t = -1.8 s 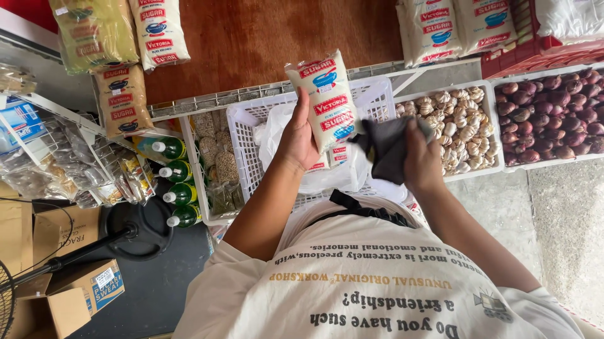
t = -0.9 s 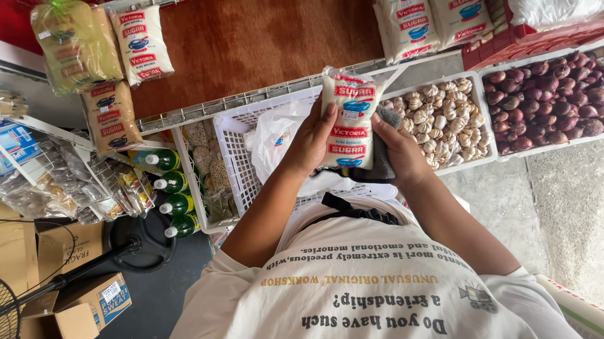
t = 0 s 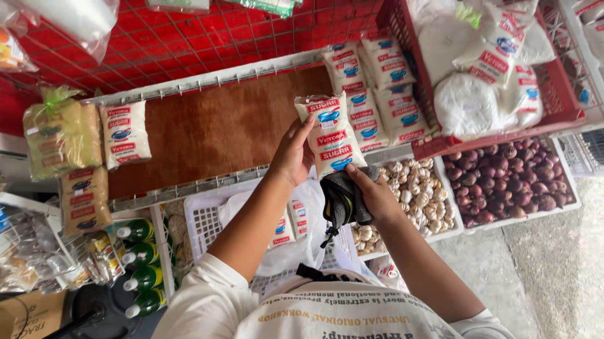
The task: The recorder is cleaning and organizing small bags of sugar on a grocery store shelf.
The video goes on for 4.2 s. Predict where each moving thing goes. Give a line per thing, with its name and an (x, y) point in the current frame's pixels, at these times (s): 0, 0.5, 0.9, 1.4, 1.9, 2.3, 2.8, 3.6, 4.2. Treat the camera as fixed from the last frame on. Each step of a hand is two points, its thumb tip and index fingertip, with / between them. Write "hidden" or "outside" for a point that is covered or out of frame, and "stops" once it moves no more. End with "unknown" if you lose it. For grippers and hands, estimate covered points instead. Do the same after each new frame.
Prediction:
dark gray cleaning cloth: (343, 198) (348, 142) (334, 112) (331, 106) (328, 119) (335, 147) (308, 244) (304, 249) (299, 250)
white Victoria sugar bag: (330, 135) (343, 82) (337, 65) (340, 62) (339, 73) (343, 79) stops
white Victoria sugar bag: hidden hidden hidden hidden hidden hidden (282, 227) (281, 243) (274, 238)
left hand: (308, 117)/(320, 110) (320, 66)/(323, 67) (318, 51)/(320, 53) (322, 56)/(321, 57) (314, 64)/(308, 62) (282, 146)/(281, 142) (294, 243)/(293, 233) (271, 248)/(268, 237) (290, 258)/(266, 240)
right hand: (351, 168)/(340, 170) (356, 113)/(344, 119) (346, 88)/(333, 91) (355, 89)/(344, 90) (341, 99)/(337, 90) (348, 131)/(338, 135) (300, 239)/(293, 237) (294, 242)/(300, 243) (282, 238)/(287, 235)

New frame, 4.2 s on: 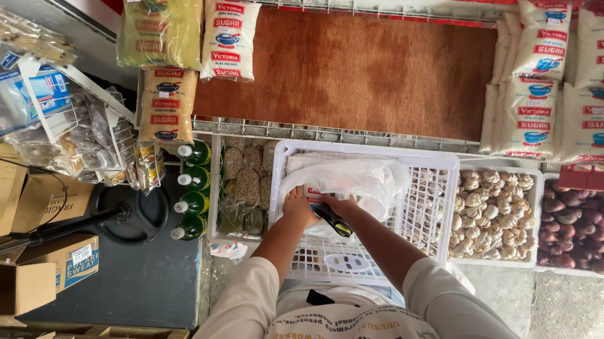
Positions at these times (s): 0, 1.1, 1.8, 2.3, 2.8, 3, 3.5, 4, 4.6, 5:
dark gray cleaning cloth: (332, 218) (407, 232) (414, 204) (425, 195) (466, 220) (471, 245) (441, 251) (428, 241) (485, 204) (482, 165)
white Victoria sugar bag: (312, 196) (374, 206) (399, 214) (419, 265) (452, 221) (454, 232) (455, 221) (488, 213) (552, 135) (549, 106)
left hand: (321, 222)/(300, 193) (360, 205)/(369, 188) (353, 175)/(407, 177) (410, 225)/(428, 205) (436, 216)/(435, 177) (428, 212)/(429, 176) (441, 195)/(442, 174) (456, 173)/(456, 149) (503, 83)/(500, 87) (506, 64)/(499, 64)
right hand: (320, 199)/(324, 196) (395, 208)/(386, 203) (380, 245)/(395, 197) (434, 197)/(445, 185) (527, 208)/(465, 177) (519, 216)/(458, 184) (478, 206)/(422, 192) (424, 233)/(419, 221) (528, 171)/(508, 160) (528, 136)/(505, 134)

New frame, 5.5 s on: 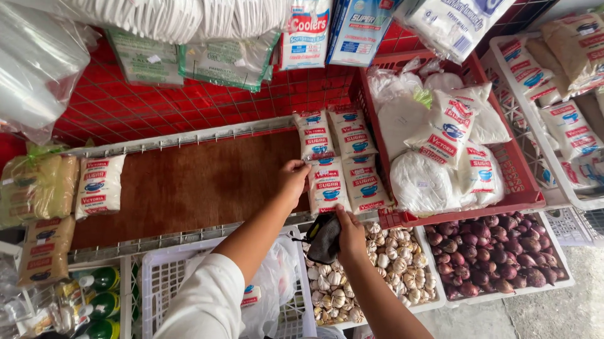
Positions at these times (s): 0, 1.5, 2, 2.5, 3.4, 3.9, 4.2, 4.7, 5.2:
dark gray cleaning cloth: (323, 237) (269, 321) (250, 326) (243, 313) (257, 320) (245, 309) (233, 275) (194, 291) (249, 248)
white Victoria sugar bag: (327, 185) (307, 191) stops
white Victoria sugar bag: hidden (236, 300) (239, 299) (229, 291) (225, 300) (208, 304) (215, 287) (204, 311) (221, 304)
left hand: (310, 164)/(308, 166) (227, 305)/(225, 288) (212, 293)/(221, 281) (214, 285)/(227, 291) (220, 278)/(221, 275) (203, 287)/(228, 270) (191, 256)/(230, 254) (191, 257)/(232, 262) (209, 283)/(244, 269)
right hand: (341, 207)/(332, 210) (249, 305)/(260, 299) (235, 301)/(250, 293) (231, 288)/(241, 289) (240, 299)/(246, 285) (251, 266)/(241, 268) (240, 276)/(239, 265) (182, 324)/(170, 288) (246, 242)/(245, 234)

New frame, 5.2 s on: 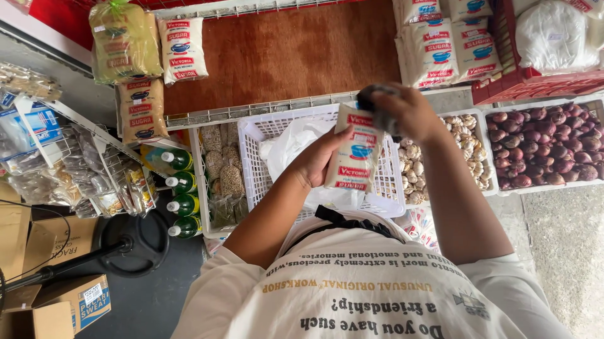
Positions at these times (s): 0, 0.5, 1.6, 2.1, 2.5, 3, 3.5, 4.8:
dark gray cleaning cloth: (377, 105) (368, 158) (354, 179) (382, 156) (432, 146) (442, 117) (438, 114) (442, 126)
white Victoria sugar bag: (356, 151) (355, 120) (329, 97) (375, 94) (445, 81) (476, 50) (470, 55) (492, 49)
left hand: (348, 129)/(367, 128) (348, 104)/(354, 87) (293, 88)/(332, 66) (334, 90)/(365, 76) (405, 71)/(406, 72) (448, 40)/(439, 38) (451, 39)/(437, 38) (362, 97)/(363, 91)
right hand: (382, 96)/(370, 94) (370, 136)/(355, 125) (330, 192)/(353, 141) (369, 154)/(378, 110) (448, 119)/(440, 105) (467, 88)/(452, 87) (465, 90)/(451, 91) (469, 107)/(457, 104)

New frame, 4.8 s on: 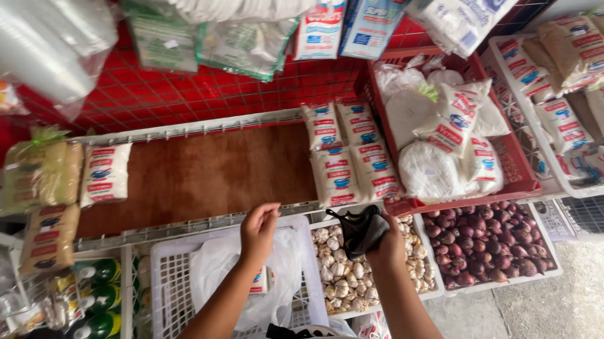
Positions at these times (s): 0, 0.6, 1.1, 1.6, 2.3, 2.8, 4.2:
dark gray cleaning cloth: (362, 232) (273, 319) (283, 307) (277, 314) (273, 319) (275, 306) (243, 255)
white Victoria sugar bag: hidden (258, 284) hidden hidden (250, 316) (243, 289) (244, 279)
left hand: (277, 213)/(279, 207) (251, 305)/(252, 302) (254, 319)/(255, 314) (268, 309)/(275, 307) (254, 301)/(257, 299) (227, 288)/(241, 275) (217, 275)/(245, 250)
right hand: (383, 212)/(372, 209) (256, 309)/(258, 307) (260, 311)/(266, 301) (260, 284)/(259, 267) (259, 290)/(258, 289) (273, 274)/(268, 269) (238, 245)/(243, 235)

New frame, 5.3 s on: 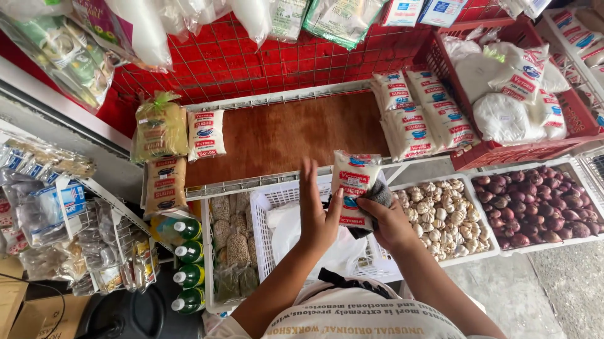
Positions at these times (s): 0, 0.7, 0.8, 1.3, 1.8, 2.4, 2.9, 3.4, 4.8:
dark gray cleaning cloth: (376, 202) (352, 170) (340, 177) (348, 219) (376, 203) (412, 187) (407, 177) (403, 172) (393, 206)
white Victoria sugar bag: (354, 188) (337, 209) (331, 206) (318, 179) (363, 156) (415, 139) (414, 132) (411, 129) (426, 120)
left hand: (341, 191)/(315, 163) (318, 186)/(347, 177) (316, 184)/(344, 175) (292, 172)/(324, 157) (336, 154)/(352, 139) (394, 123)/(393, 120) (402, 115)/(399, 113) (396, 114)/(389, 113) (375, 167)/(375, 152)
right hand: (361, 203)/(359, 185) (340, 198)/(339, 158) (329, 207)/(322, 171) (339, 227)/(339, 193) (363, 201)/(371, 166) (424, 163)/(413, 164) (420, 155)/(410, 158) (419, 153)/(409, 155) (395, 182)/(384, 187)

